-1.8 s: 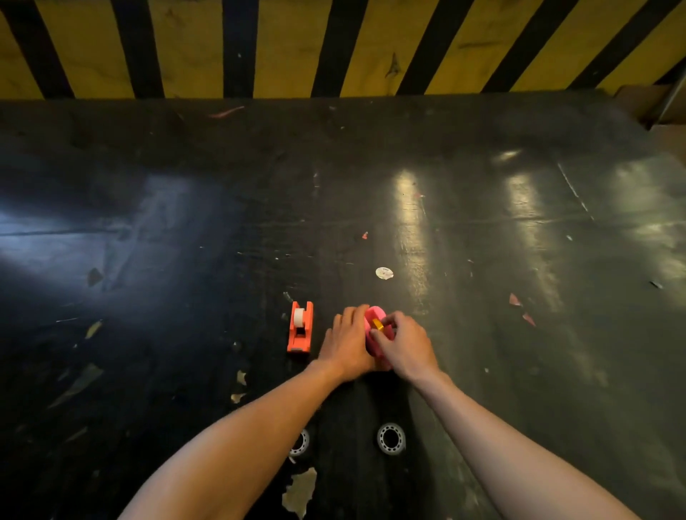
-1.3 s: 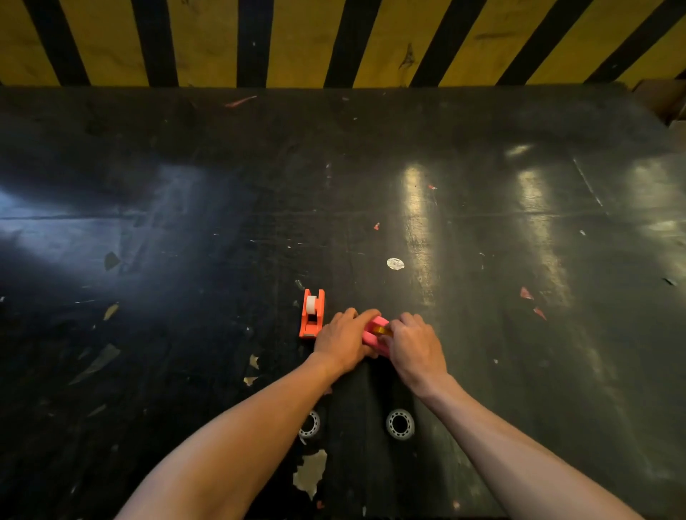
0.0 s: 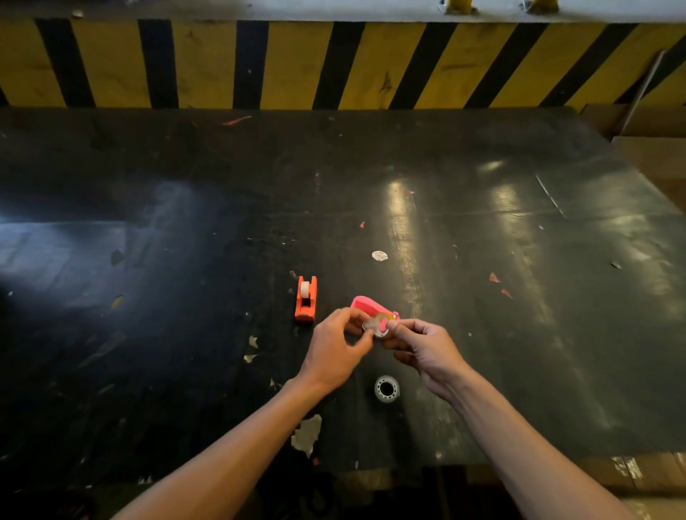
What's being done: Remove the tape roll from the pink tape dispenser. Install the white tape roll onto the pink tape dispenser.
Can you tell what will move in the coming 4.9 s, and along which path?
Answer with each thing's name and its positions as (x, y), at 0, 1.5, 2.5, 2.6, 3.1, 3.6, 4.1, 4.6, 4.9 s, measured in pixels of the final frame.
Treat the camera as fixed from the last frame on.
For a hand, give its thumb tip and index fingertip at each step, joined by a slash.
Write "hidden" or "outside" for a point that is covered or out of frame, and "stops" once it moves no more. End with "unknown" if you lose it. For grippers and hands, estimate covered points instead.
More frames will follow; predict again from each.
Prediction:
pink tape dispenser: (373, 312) (373, 312) (373, 312) (373, 312) (373, 312) (373, 312) (376, 318) (363, 363) (360, 362)
yellow tape roll: (387, 324) (428, 366) stops
clear plastic tape spindle: (372, 326) (356, 349) (360, 352) (360, 356) (363, 355) (384, 354) (403, 331) hidden hidden
white tape roll: (387, 388) (378, 356) (370, 352) (369, 356) (370, 355) (387, 354) (406, 330) (366, 357) (363, 355)
left hand: (371, 333)/(372, 320) (353, 352)/(355, 337) (356, 358)/(360, 341) (355, 361)/(360, 341) (361, 361)/(361, 344) (371, 361)/(378, 349) (355, 325)/(367, 291) (348, 371)/(358, 339) (347, 370)/(356, 336)
right hand: (386, 323)/(386, 328) (365, 371)/(369, 340) (367, 364)/(365, 336) (367, 366)/(365, 339) (370, 363)/(364, 339) (383, 360)/(381, 348) (401, 334)/(405, 326) (368, 357)/(368, 348) (364, 358)/(365, 348)

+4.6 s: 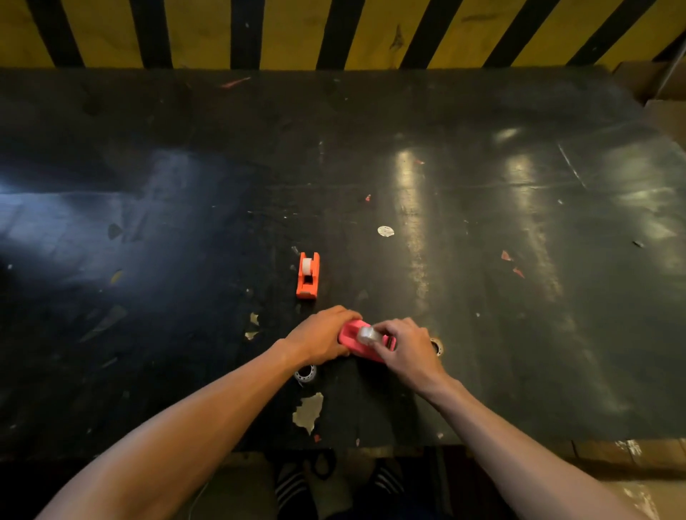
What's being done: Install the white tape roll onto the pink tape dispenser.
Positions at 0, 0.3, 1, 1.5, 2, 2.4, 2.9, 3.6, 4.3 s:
left hand: (350, 350)/(361, 318) (349, 349)/(358, 315) (350, 350)/(358, 315) (362, 351)/(364, 314) (362, 341)/(365, 326) stops
right hand: (371, 337)/(371, 328) (366, 338)/(368, 327) (364, 333)/(366, 328) (370, 339)/(371, 327) (372, 334)/(376, 339) (378, 338)/(379, 345) (401, 346)/(401, 353) (392, 347)/(393, 356) (399, 355)/(396, 349)

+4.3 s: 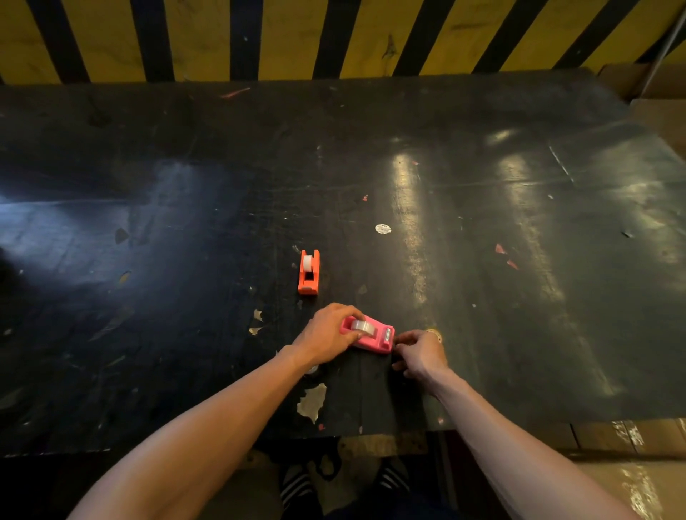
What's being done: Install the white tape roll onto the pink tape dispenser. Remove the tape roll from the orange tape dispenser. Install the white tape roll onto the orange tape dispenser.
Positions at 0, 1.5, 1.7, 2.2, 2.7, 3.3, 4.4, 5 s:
pink tape dispenser: (369, 333) (370, 268) stops
white tape roll: (363, 328) (370, 261) stops
thin white tape roll: (308, 263) (308, 263) (308, 263) (308, 263) (322, 284) (315, 298) (319, 315) (272, 378)
orange tape dispenser body: (310, 272) (310, 272) (310, 272) (310, 272) (326, 296) (319, 311) (329, 327) (344, 331)
orange dispenser side panel: (301, 271) (301, 271) (301, 271) (301, 271) (316, 295) (306, 310) (236, 345) (236, 345)
left hand: (360, 335)/(364, 316) (373, 274)/(362, 251) (369, 276)/(360, 250) (292, 280)/(284, 258) (316, 290)/(315, 287) (310, 304)/(303, 296) (323, 324)/(325, 298) (279, 384)/(281, 354)
right hand: (399, 345)/(396, 340) (370, 286)/(368, 260) (372, 287)/(370, 259) (320, 283)/(322, 261) (328, 283)/(328, 284) (320, 303)/(321, 293) (328, 322)/(327, 311) (345, 323)/(344, 315)

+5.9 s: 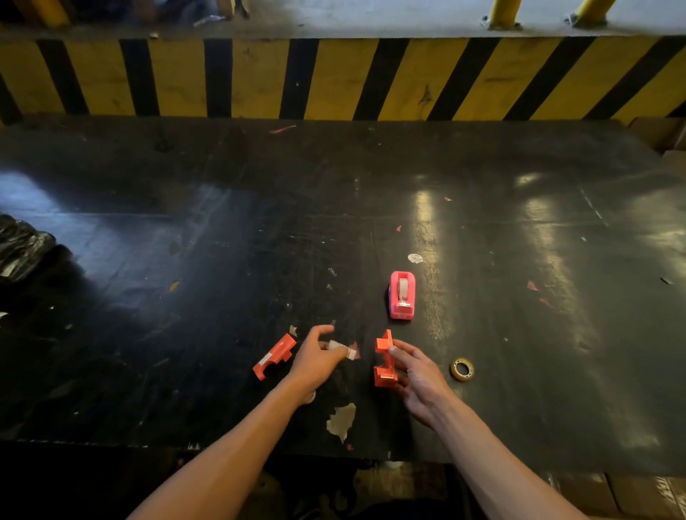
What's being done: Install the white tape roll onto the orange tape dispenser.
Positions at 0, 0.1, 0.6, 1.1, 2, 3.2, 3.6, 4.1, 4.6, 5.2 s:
white tape roll: (339, 348) (343, 340) (352, 334) (366, 336) (374, 339) (366, 336) (368, 337) (372, 347) (370, 379) (356, 367)
orange tape dispenser body: (386, 359) (384, 359) (377, 352) (372, 350) (376, 355) (365, 350) (368, 352) (374, 361) (376, 389) (363, 374)
orange dispenser side panel: (274, 356) (274, 356) (274, 356) (274, 356) (283, 345) (352, 348) (356, 351) (361, 358) (367, 392) (356, 379)
left hand: (345, 351)/(334, 330) (341, 342)/(337, 329) (352, 339)/(357, 328) (367, 347)/(366, 325) (289, 351)/(283, 327) (356, 333)/(358, 332) (358, 334)/(359, 335) (361, 356)/(358, 341) (354, 393)/(361, 353) (354, 380)/(355, 352)
right hand: (389, 351)/(387, 344) (388, 350)/(385, 343) (380, 342)/(378, 334) (371, 342)/(371, 330) (383, 347)/(375, 336) (372, 343)/(368, 326) (372, 344)/(370, 331) (379, 353)/(375, 339) (382, 371)/(371, 367) (357, 354)/(370, 371)

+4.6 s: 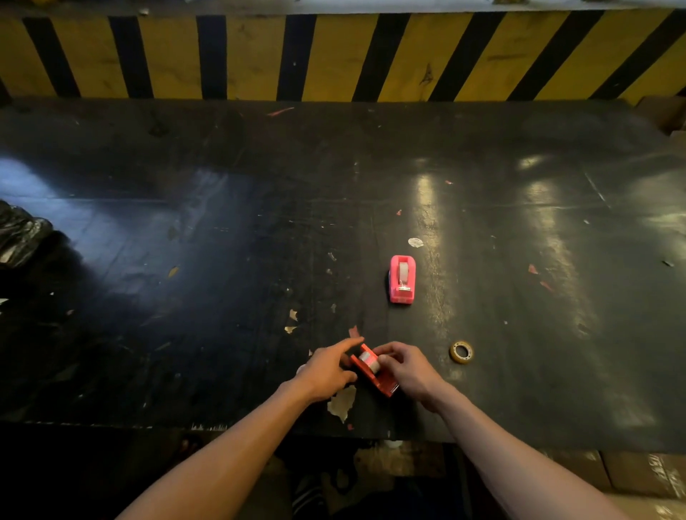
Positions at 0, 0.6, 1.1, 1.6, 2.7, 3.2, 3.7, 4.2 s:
white tape roll: (370, 361) (356, 350) (358, 351) (353, 352) (354, 352) (361, 352) stops
orange tape dispenser body: (376, 371) (363, 357) (364, 357) (355, 355) (359, 355) (369, 357) stops
orange dispenser side panel: (367, 374) (356, 362) (359, 362) (349, 359) (353, 361) (365, 363) stops
left hand: (354, 376)/(360, 336) (354, 363)/(355, 336) (354, 362)/(354, 337) (355, 360)/(354, 340) (354, 361)/(354, 338) (353, 362)/(353, 337) (354, 364)/(355, 337) (347, 357)/(357, 331)
right hand: (381, 354)/(371, 350) (357, 337)/(370, 354) (365, 339)/(373, 345) (357, 340)/(362, 339) (356, 344)/(363, 348) (390, 349)/(390, 355) (404, 358)/(402, 367) (397, 366)/(400, 361)

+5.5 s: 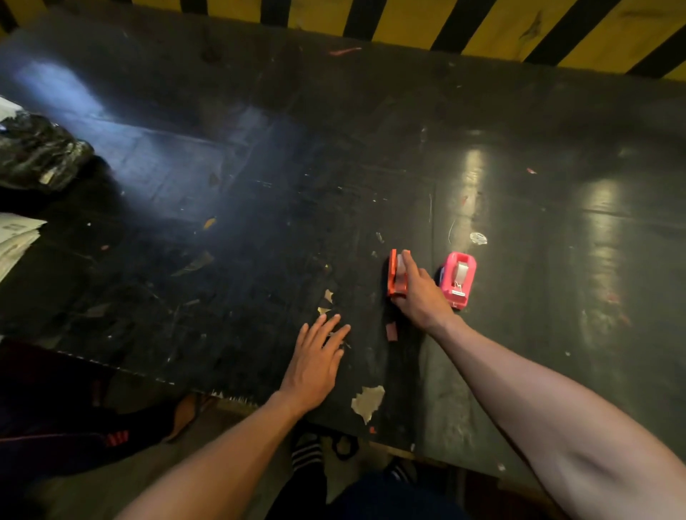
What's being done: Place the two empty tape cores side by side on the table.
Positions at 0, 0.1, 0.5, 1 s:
thin white tape roll: hidden hidden (333, 339) (311, 302)
left hand: (340, 345)/(345, 319) (341, 349)/(344, 317) (337, 350)/(338, 319) (317, 313)/(316, 287)
right hand: (395, 297)/(408, 249) (392, 302)/(410, 247) (477, 377)/(499, 348) (357, 338)/(356, 316)

